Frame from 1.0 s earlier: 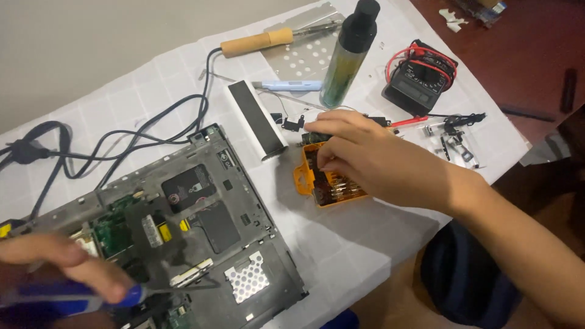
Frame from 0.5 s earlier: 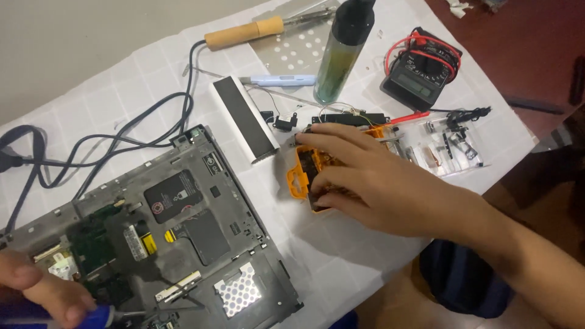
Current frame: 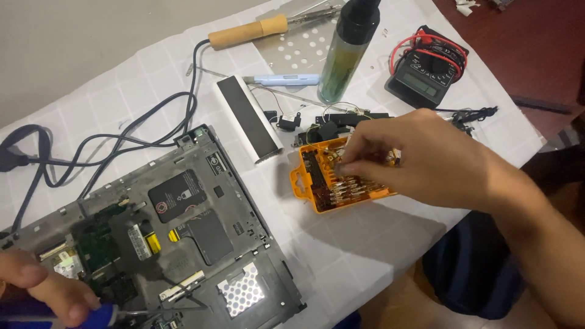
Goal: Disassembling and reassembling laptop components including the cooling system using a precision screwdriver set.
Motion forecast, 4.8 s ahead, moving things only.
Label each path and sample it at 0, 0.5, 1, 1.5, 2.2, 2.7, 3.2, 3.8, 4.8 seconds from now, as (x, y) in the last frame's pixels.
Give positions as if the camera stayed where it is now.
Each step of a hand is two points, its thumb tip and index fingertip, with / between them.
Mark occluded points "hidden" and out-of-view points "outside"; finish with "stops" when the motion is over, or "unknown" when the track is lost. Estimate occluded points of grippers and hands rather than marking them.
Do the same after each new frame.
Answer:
blue-handled screwdriver: (80, 321) (88, 317) (56, 321) (49, 324) outside outside outside outside outside
tiny screw: hidden hidden hidden hidden (224, 268) outside outside outside hidden
right hand: (351, 171)/(348, 173) (348, 169)/(339, 169) (318, 177)/(315, 182) (311, 180)/(317, 183) (234, 271)/(237, 268) outside outside outside outside

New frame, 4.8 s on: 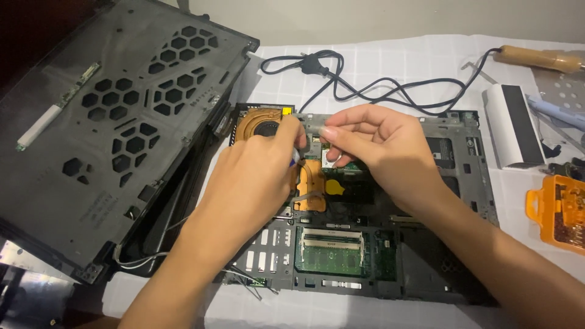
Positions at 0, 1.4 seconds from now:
blue-handled screwdriver: (294, 159) (252, 114)
left hand: (283, 166)/(292, 147) (272, 90)/(245, 73)
right hand: (326, 135)/(325, 129) (314, 146)/(291, 146)

